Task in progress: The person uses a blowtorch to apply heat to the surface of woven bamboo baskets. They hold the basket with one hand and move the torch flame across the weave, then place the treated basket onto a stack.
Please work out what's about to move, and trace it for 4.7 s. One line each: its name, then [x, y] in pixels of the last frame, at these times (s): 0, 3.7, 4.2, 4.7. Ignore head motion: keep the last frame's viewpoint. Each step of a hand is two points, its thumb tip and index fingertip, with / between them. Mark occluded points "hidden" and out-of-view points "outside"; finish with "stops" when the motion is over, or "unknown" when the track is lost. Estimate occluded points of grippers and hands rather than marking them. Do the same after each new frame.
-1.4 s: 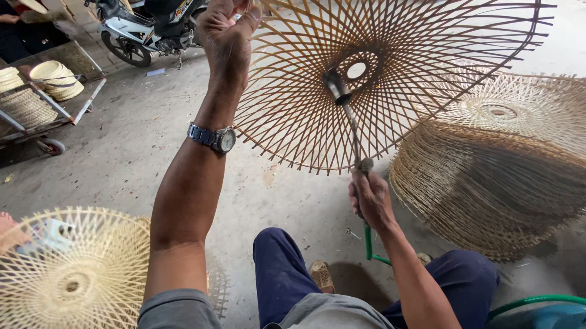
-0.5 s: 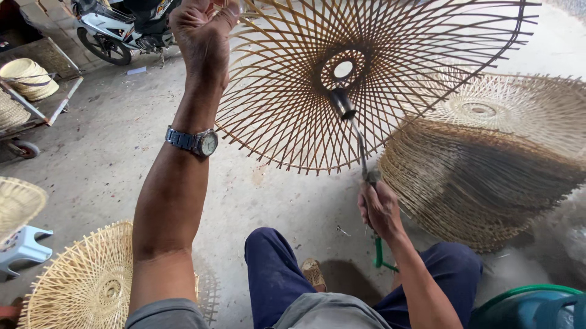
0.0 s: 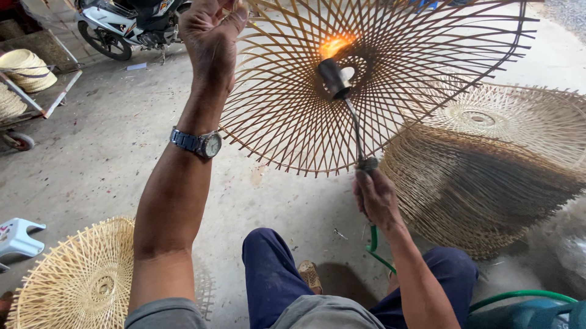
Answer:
blowtorch with green hose: [359, 144] [364, 212] [398, 204] [413, 189]
right hand: [361, 172]/[357, 179] [365, 230]/[368, 246] [393, 218]/[393, 233] [406, 204]/[404, 217]

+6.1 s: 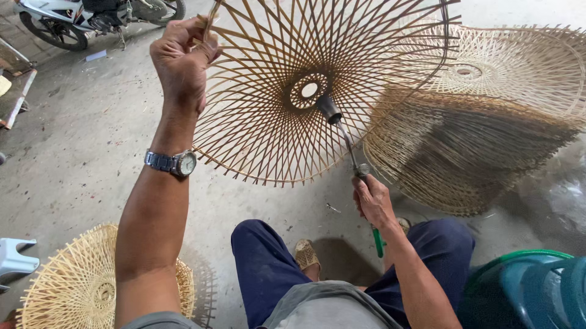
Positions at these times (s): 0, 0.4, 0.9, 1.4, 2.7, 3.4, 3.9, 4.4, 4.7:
round woven bamboo basket: [309, 90] [305, 102] [284, 151] [280, 161] [342, 152] [341, 150] [265, 99] [232, 86] [231, 86]
blowtorch with green hose: [353, 157] [354, 164] [398, 54] [370, 84] [349, 91] [362, 84] [461, 112] [384, 147] [389, 146]
left hand: [216, 34]/[214, 23] [232, 51]/[229, 35] [278, 91]/[286, 80] [269, 110]/[282, 93] [363, 166]/[357, 159] [350, 146]/[354, 152] [295, 93]/[265, 97] [274, 92]/[222, 83] [270, 93]/[209, 73]
right hand: [355, 177]/[357, 190] [359, 184]/[356, 188] [374, 110]/[404, 96] [365, 132]/[382, 123] [358, 131]/[374, 119] [370, 128]/[385, 116] [451, 148]/[454, 155] [385, 175]/[392, 181] [385, 178]/[393, 184]

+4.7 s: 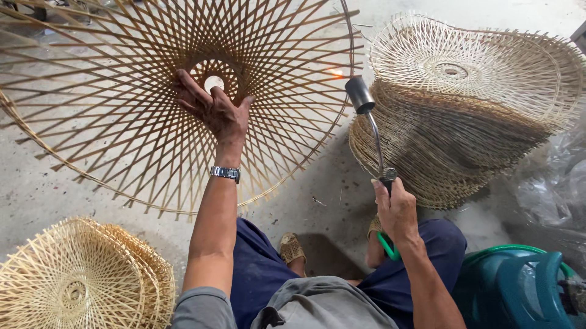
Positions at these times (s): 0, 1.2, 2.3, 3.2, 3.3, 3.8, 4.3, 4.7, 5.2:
round woven bamboo basket: [214, 85] [202, 86] [228, 105] [274, 125] [288, 127] [311, 185] [335, 188] [332, 184] [310, 156]
blowtorch with green hose: [379, 151] [355, 177] [357, 91] [425, 129] [413, 129] [381, 130] [353, 152] [347, 153] [393, 158]
left hand: [256, 92]/[190, 71] [241, 103]/[206, 96] [263, 126]/[233, 114] [287, 134]/[281, 138] [297, 136]/[295, 142] [327, 180]/[336, 169] [306, 167]/[337, 170] [323, 174]/[324, 168] [305, 115]/[305, 112]
right hand: [375, 183]/[382, 189] [362, 202]/[375, 207] [373, 132]/[380, 135] [418, 164]/[413, 168] [401, 169]/[398, 171] [361, 166]/[367, 167] [342, 184]/[339, 181] [337, 182]/[334, 181] [386, 182]/[386, 191]

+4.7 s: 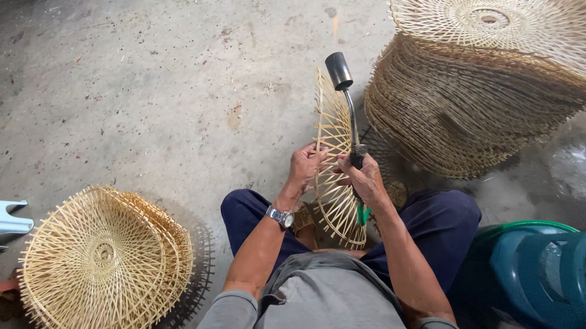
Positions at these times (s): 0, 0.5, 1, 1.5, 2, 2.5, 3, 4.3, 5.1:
round woven bamboo basket: [337, 160] [314, 129] [304, 122] [280, 137] [266, 134] [258, 137] [254, 134] [257, 135] [253, 125]
blowtorch with green hose: [353, 126] [405, 130] [360, 111] [368, 106] [386, 108] [381, 118] [389, 125] [364, 103] [355, 106]
left hand: [327, 149]/[329, 142] [308, 84]/[307, 80] [272, 36]/[271, 22] [233, 19]/[228, 17] [192, 11]/[186, 17] [135, 8]/[129, 17] [91, 16]/[91, 28] [101, 32]/[97, 40] [83, 26]/[79, 40]
right hand: [343, 158]/[339, 157] [396, 158]/[396, 166] [366, 144]/[371, 153] [373, 145]/[375, 154] [385, 143]/[388, 159] [385, 152]/[389, 167] [390, 155]/[392, 169] [370, 142]/[374, 154] [372, 142]/[373, 143]

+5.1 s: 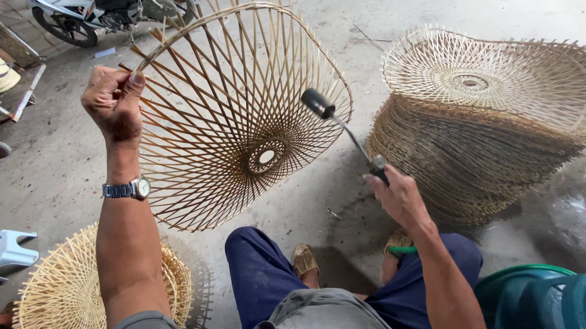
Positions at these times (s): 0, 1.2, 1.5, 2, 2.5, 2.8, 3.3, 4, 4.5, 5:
round woven bamboo basket: [266, 156] [268, 157] [266, 152] [265, 140] [268, 138] [268, 135] [270, 125] [269, 102] [268, 103] [266, 109]
blowtorch with green hose: [358, 144] [384, 140] [392, 141] [385, 149] [382, 124] [391, 138] [385, 156] [359, 176] [355, 178] [350, 180]
left hand: [143, 73]/[138, 82] [138, 72]/[134, 79] [117, 75]/[117, 83] [83, 81]/[90, 91] [90, 77]/[96, 92] [84, 80]/[93, 91] [69, 73]/[80, 84] [47, 67]/[63, 68] [50, 71]/[63, 71] [57, 77]/[69, 78]
right hand: [373, 177]/[374, 178] [391, 168]/[406, 179] [397, 170]/[403, 184] [393, 178]/[399, 192] [391, 158]/[393, 170] [395, 166]/[401, 179] [394, 185]/[394, 194] [370, 201]/[378, 212] [368, 206]/[374, 220] [366, 210]/[366, 215]

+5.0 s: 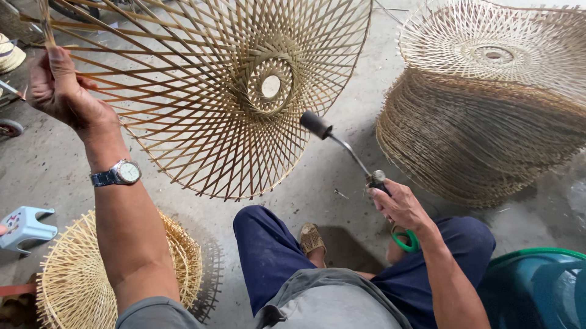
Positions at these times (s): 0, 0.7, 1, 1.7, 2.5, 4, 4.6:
round woven bamboo basket: [270, 86] [272, 82] [273, 84] [273, 92] [279, 105] [292, 111] [290, 104]
blowtorch with green hose: [357, 160] [361, 163] [359, 162] [360, 145] [364, 146] [358, 136] [418, 100]
left hand: [53, 51]/[66, 52] [52, 57]/[71, 64] [49, 61]/[72, 68] [60, 64]/[80, 74] [81, 66]/[95, 79] [119, 70]/[130, 79] [113, 101]/[126, 107]
right hand: [373, 191]/[373, 196] [369, 202]/[361, 200] [367, 201]/[359, 200] [371, 180]/[365, 181] [368, 182]/[372, 196] [373, 176]/[375, 181] [417, 133]/[421, 148]

